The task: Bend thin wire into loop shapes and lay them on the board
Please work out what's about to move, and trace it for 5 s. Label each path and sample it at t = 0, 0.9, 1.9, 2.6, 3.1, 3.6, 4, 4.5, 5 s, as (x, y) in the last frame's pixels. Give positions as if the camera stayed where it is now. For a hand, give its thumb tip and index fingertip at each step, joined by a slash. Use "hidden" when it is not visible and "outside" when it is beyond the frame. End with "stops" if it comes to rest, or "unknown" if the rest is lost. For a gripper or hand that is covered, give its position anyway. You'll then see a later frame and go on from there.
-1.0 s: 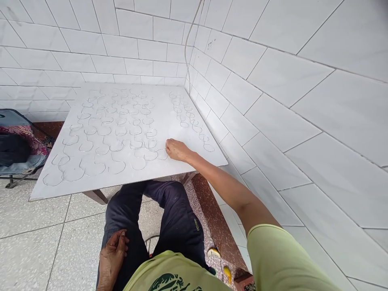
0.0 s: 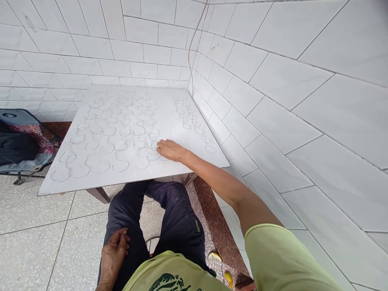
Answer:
thin bent wire: (159, 150) (146, 197) (140, 199) (143, 206) (144, 208) (143, 214) (142, 219) (143, 226) (144, 231)
left hand: (128, 231)/(128, 230) (136, 199)/(139, 193) (136, 217)/(141, 214) (130, 220)/(133, 220) (134, 220)/(137, 222) (136, 217)/(141, 217) (136, 221)/(143, 223) (139, 226)/(142, 227) (142, 231)/(144, 238)
right hand: (165, 150)/(162, 154) (141, 211)/(143, 210) (146, 204)/(141, 200) (147, 214)/(143, 217) (149, 214)/(145, 217) (146, 219)/(146, 221) (144, 225)/(146, 220) (144, 229)/(149, 224) (145, 225)/(142, 220)

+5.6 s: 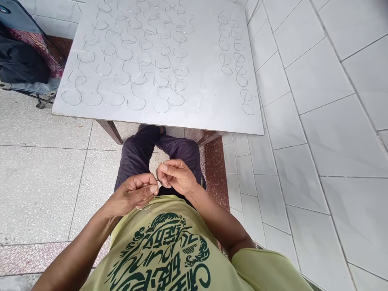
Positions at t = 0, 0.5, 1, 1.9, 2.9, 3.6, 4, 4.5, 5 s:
thin bent wire: (156, 184) (152, 171) (156, 167) (156, 167) (159, 176) (164, 180) (162, 185) (162, 180) (160, 173)
left hand: (157, 187)/(155, 195) (154, 169)/(156, 176) (152, 162)/(155, 161) (154, 163)/(156, 164) (156, 170)/(158, 167) (159, 174)/(160, 177) (158, 180)/(160, 184) (160, 176)/(161, 183) (157, 167)/(159, 170)
right hand: (161, 167)/(161, 178) (156, 176)/(156, 181) (159, 169)/(164, 177) (163, 162)/(161, 176) (165, 165)/(159, 167) (167, 162)/(160, 164) (164, 165)/(159, 172) (164, 159)/(160, 171) (164, 166)/(163, 174)

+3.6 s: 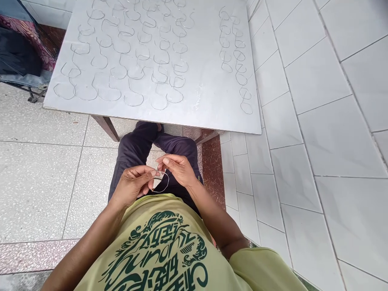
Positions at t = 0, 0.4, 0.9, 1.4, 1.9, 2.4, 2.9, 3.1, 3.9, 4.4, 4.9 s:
thin bent wire: (161, 179) (159, 183) (159, 178) (157, 171) (158, 163) (226, 83) (225, 73) (227, 72) (223, 76) (229, 75) (229, 75)
thin bent wire: (169, 80) (169, 80) (169, 80) (169, 80) (169, 80) (169, 80) (169, 80) (169, 80) (169, 80) (170, 77) (179, 69)
left hand: (156, 172)/(158, 175) (155, 178)/(157, 182) (157, 175)/(158, 181) (154, 165)/(156, 168) (147, 160)/(152, 160) (141, 164)/(140, 163) (140, 166)/(138, 166) (142, 167)/(139, 167) (143, 169)/(140, 168) stops
right hand: (164, 160)/(157, 162) (161, 163)/(157, 170) (161, 157)/(157, 169) (162, 164)/(160, 172) (163, 161)/(161, 169) (229, 83)/(226, 86) (234, 69)/(229, 72) (234, 69)/(231, 71) (217, 86)/(216, 76) (183, 76)/(186, 81) (189, 68)/(189, 73)

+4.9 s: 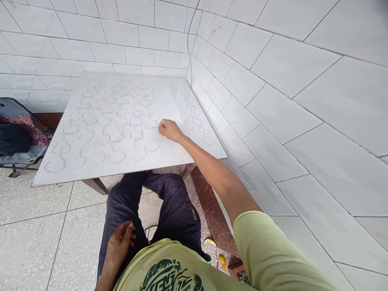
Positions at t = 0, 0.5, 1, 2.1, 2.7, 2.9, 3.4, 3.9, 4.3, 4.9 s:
thin bent wire: (152, 131) (153, 128) (162, 134) (144, 182) (142, 185) (143, 186) (145, 189) (146, 194) (146, 198) (146, 199)
left hand: (134, 223)/(134, 224) (135, 215)/(134, 214) (150, 202)/(150, 199) (139, 179)/(144, 175) (141, 185)/(144, 184) (143, 187)/(146, 188) (146, 192)/(148, 194) (145, 194)/(147, 194) (146, 200)/(148, 198) (148, 202)/(148, 200)
right hand: (159, 128)/(160, 131) (163, 127)/(163, 130) (169, 134)/(170, 136) (153, 175)/(155, 180) (149, 189)/(148, 190) (149, 189)/(147, 192) (152, 197)/(149, 201) (148, 201)/(149, 205) (149, 205)/(149, 207) (149, 208)/(150, 211)

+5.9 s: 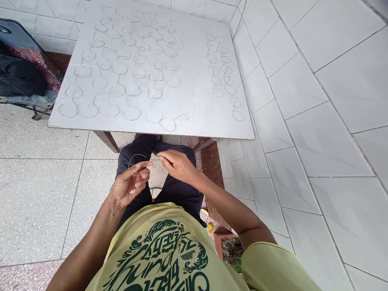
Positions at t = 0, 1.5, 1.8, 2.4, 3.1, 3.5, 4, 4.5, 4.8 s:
thin bent wire: (144, 160) (145, 157) (148, 159) (151, 161) (159, 160) (158, 163) stops
left hand: (140, 166)/(150, 164) (146, 164)/(149, 162) (150, 167)/(152, 165) (150, 168)/(154, 166) (152, 162)/(155, 162) (158, 157)/(159, 158) (151, 158)/(151, 158) (150, 161)/(153, 158) (154, 167)/(156, 165)
right hand: (162, 159)/(155, 158) (160, 169)/(153, 162) (165, 159)/(156, 166) (162, 161)/(158, 166) (160, 159)/(164, 168) (158, 171)/(162, 175) (165, 173)/(157, 167) (164, 171)/(158, 169) (163, 170)/(157, 167)

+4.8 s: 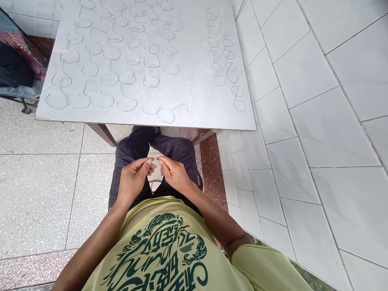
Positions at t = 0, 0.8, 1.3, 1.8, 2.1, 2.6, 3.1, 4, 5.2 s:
thin bent wire: (155, 158) (156, 158) (154, 156) (150, 154) (153, 158) (156, 158) (156, 155) (167, 144) (224, 86)
left hand: (152, 161)/(154, 159) (150, 157)/(154, 155) (152, 160)/(155, 158) (145, 157)/(150, 158) (146, 156)/(151, 159) (153, 169)/(152, 159) (152, 169)/(154, 159) (151, 166)/(150, 162) (131, 171)/(131, 171)
right hand: (161, 163)/(155, 160) (160, 163)/(156, 163) (159, 167)/(156, 162) (164, 164)/(162, 157) (159, 164)/(155, 167) (164, 160)/(158, 156) (161, 165)/(154, 160) (174, 152)/(168, 151) (229, 82)/(229, 85)

